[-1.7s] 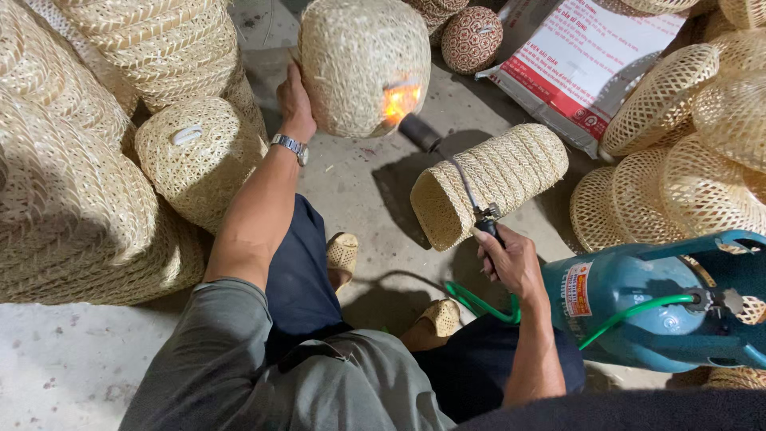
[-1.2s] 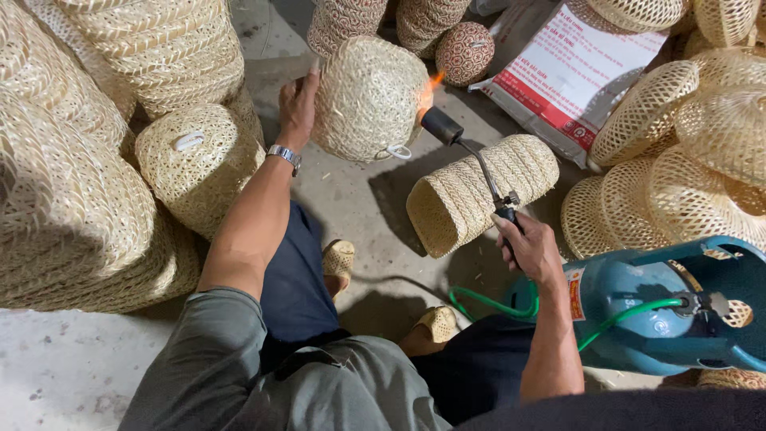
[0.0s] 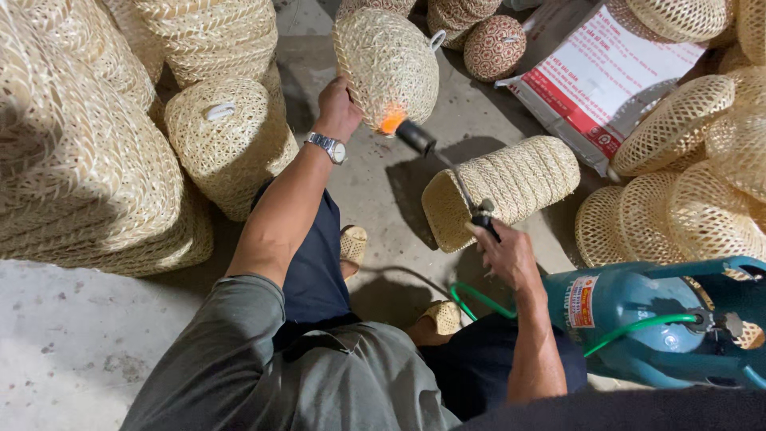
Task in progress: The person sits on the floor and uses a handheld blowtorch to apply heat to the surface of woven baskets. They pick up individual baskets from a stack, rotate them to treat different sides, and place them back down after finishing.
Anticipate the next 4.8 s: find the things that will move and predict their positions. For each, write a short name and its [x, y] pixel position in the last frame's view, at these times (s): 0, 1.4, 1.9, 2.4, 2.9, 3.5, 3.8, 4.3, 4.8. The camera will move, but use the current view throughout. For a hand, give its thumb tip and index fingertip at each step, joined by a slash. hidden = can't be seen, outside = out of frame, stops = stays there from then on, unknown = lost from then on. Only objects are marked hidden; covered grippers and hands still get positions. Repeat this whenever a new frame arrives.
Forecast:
handheld gas blowtorch: [457, 180] [527, 148] [529, 116] [536, 121] [546, 144] [463, 172] [475, 161] [501, 168] [505, 179]
woven dome basket with white loop: [385, 69] [394, 86] [422, 79] [442, 98] [443, 199] [447, 154] [439, 144] [431, 128] [425, 106]
left hand: [345, 75]/[355, 69] [392, 109]/[383, 107] [402, 146]/[401, 147] [428, 174]/[422, 170] [417, 139]/[393, 126] [398, 147]/[393, 155] [395, 141]/[390, 147] [387, 136]/[383, 138] [381, 128]/[380, 126]
right hand: [472, 227]/[480, 242] [541, 201]/[543, 221] [525, 164]/[532, 184] [491, 164]/[494, 180] [516, 193]/[527, 201] [466, 224]/[474, 223] [468, 214]/[480, 225] [492, 214]/[503, 219] [498, 224]/[511, 233]

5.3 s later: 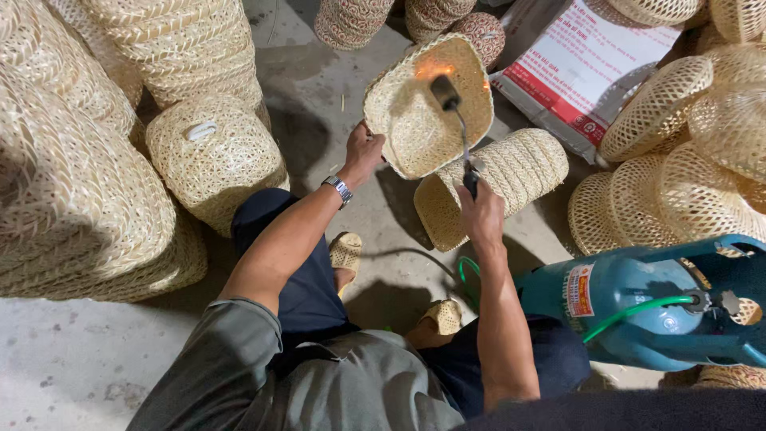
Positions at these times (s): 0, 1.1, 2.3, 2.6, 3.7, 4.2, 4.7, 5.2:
handheld gas blowtorch: [464, 139] [456, 164] [499, 167] [448, 181] [507, 195] [468, 198] [495, 163] [514, 140]
woven dome basket with white loop: [427, 105] [413, 76] [409, 111] [421, 127] [392, 126] [381, 96] [371, 68] [357, 90]
left hand: [383, 135]/[383, 123] [369, 122]/[367, 96] [362, 112]/[358, 110] [370, 118]/[358, 96] [369, 128]/[362, 130] [333, 102]/[339, 107] [307, 79]/[315, 81] [295, 61]/[300, 79]
right hand: [455, 187]/[468, 193] [464, 203]/[478, 209] [494, 214]/[500, 228] [454, 211]/[468, 207] [516, 244]/[517, 259] [483, 243]/[487, 254] [501, 217]/[501, 228] [526, 192]/[530, 210]

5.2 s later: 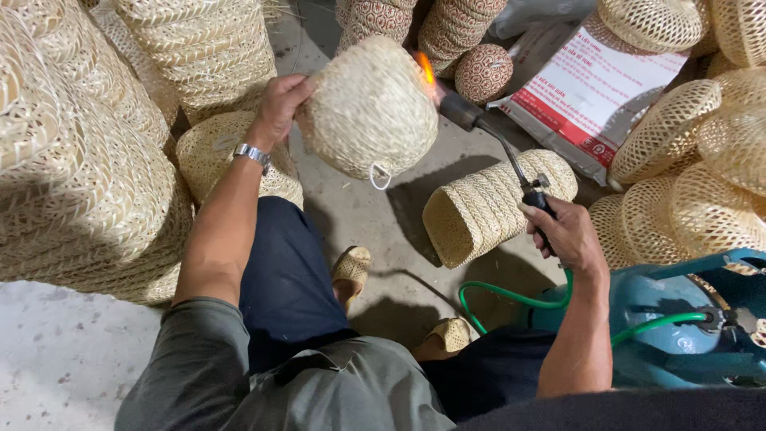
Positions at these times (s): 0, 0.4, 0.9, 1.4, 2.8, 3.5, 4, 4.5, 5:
handheld gas blowtorch: [513, 159] [464, 195] [509, 157] [491, 176] [494, 190] [579, 180] [559, 175] [562, 165] [575, 165]
woven dome basket with white loop: [367, 110] [374, 77] [341, 88] [233, 144] [237, 156] [245, 134] hidden hidden hidden
woven dome basket with white loop: [452, 225] [452, 225] [452, 225] [452, 225] [452, 225] [452, 225] [433, 215] [437, 214] [428, 209]
nested stack of woven baskets: [500, 204] [500, 204] [500, 204] [500, 204] [500, 204] [500, 204] [486, 191] stops
left hand: [312, 83]/[315, 99] [325, 98]/[337, 93] [287, 114]/[285, 100] [196, 180]/[193, 173] [239, 125]/[243, 131] [418, 183]/[417, 174] [450, 197]/[452, 200] [454, 195]/[443, 193] [444, 192]/[431, 195]
right hand: [525, 208]/[530, 226] [479, 241]/[486, 259] [510, 211]/[509, 225] [495, 228]/[496, 241] [500, 242]/[500, 249] [559, 223]/[554, 235] [542, 225]/[536, 232] [546, 213]/[542, 223] [558, 212]/[552, 222]

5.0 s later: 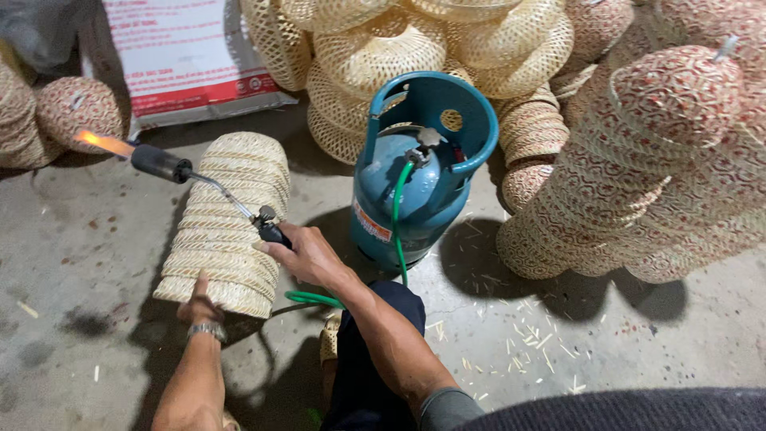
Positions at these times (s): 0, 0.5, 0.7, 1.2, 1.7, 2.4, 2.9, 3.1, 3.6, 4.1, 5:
handheld gas blowtorch: [225, 194] [230, 193] [234, 192] [245, 199] [263, 215] [282, 193] [253, 143] [226, 150] [204, 200] [173, 251] [188, 231]
woven dome basket with white loop: [215, 293] [214, 291] [196, 295] [196, 295] [208, 300] [199, 294] [62, 231] [78, 232] outside outside outside
nested stack of woven baskets: [230, 220] [228, 217] [220, 222] [218, 239] [220, 248] [235, 210] [231, 266] stops
left hand: [206, 270]/[203, 278] [233, 277]/[219, 272] [211, 280]/[199, 289] [229, 269]/[221, 260] [231, 272]/[232, 271] [203, 316]/[205, 301] [42, 307]/[32, 312] [40, 312]/[35, 320] outside outside outside
right hand: [262, 248]/[275, 248] [264, 246]/[276, 243] [271, 247]/[277, 247] [250, 264]/[275, 240] [244, 275]/[286, 250] [261, 244]/[300, 229] [278, 203]/[291, 204] [273, 210]/[287, 200] [268, 254]/[297, 244] [249, 282]/[279, 285] [260, 262]/[288, 266]

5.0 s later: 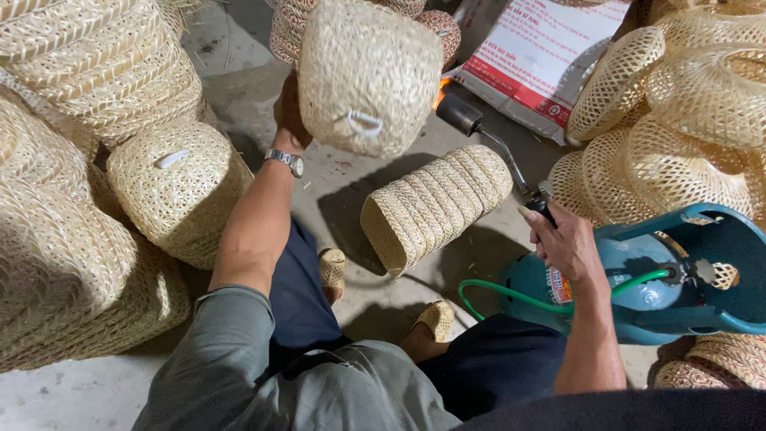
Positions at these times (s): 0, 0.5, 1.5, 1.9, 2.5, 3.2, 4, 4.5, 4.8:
handheld gas blowtorch: [507, 156] [469, 183] [501, 150] [480, 145] [434, 163] [472, 160] [444, 161] [450, 134] [461, 129]
woven dome basket with white loop: [369, 77] [360, 67] [361, 99] [361, 102] [349, 109] [338, 87] [338, 78] [334, 84] [351, 84]
left hand: [290, 75]/[309, 63] [291, 80]/[310, 73] [304, 70]/[305, 96] [319, 85]/[316, 103] [321, 103]/[325, 106] [278, 84]/[287, 86] [289, 88]/[296, 87] [332, 131]/[337, 122] [337, 155]/[345, 155]
right hand: [529, 212]/[536, 232] [497, 231]/[505, 246] [519, 196]/[531, 223] [497, 192]/[511, 213] [460, 208]/[470, 217] [489, 203]/[502, 225] [464, 209]/[474, 227] [469, 188]/[482, 205] [473, 180]/[485, 190]

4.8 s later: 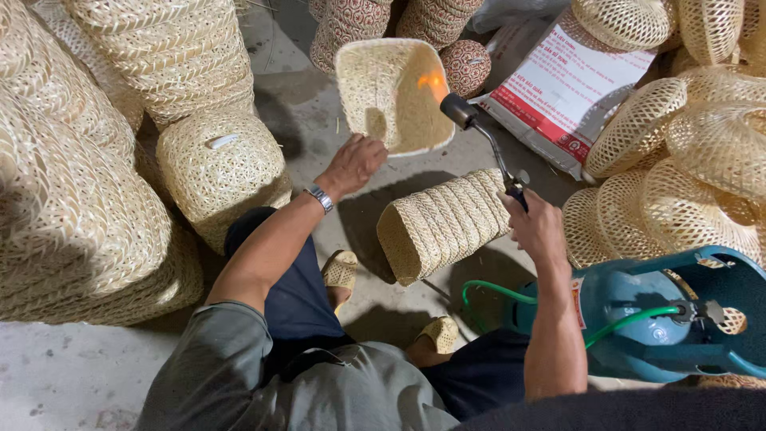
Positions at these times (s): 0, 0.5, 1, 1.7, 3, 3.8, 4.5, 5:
handheld gas blowtorch: [494, 148] [499, 132] [552, 132] [460, 182] [436, 169] [470, 191] [469, 176] [485, 176]
woven dome basket with white loop: [394, 96] [409, 114] [444, 184] [438, 153] [411, 116] [393, 97] [400, 115] [403, 136]
left hand: [371, 160]/[377, 161] [394, 179]/[396, 178] [443, 219]/[443, 181] [388, 160]/[390, 151] [375, 150]/[354, 124] [359, 138]/[337, 112] [364, 134]/[350, 121] [362, 131]/[355, 126]
right hand: [502, 197]/[511, 208] [482, 175]/[490, 187] [505, 181]/[514, 192] [474, 228]/[483, 234] [450, 209]/[463, 206] [472, 239]/[486, 242] [471, 221]/[481, 224] [481, 225]/[489, 237]

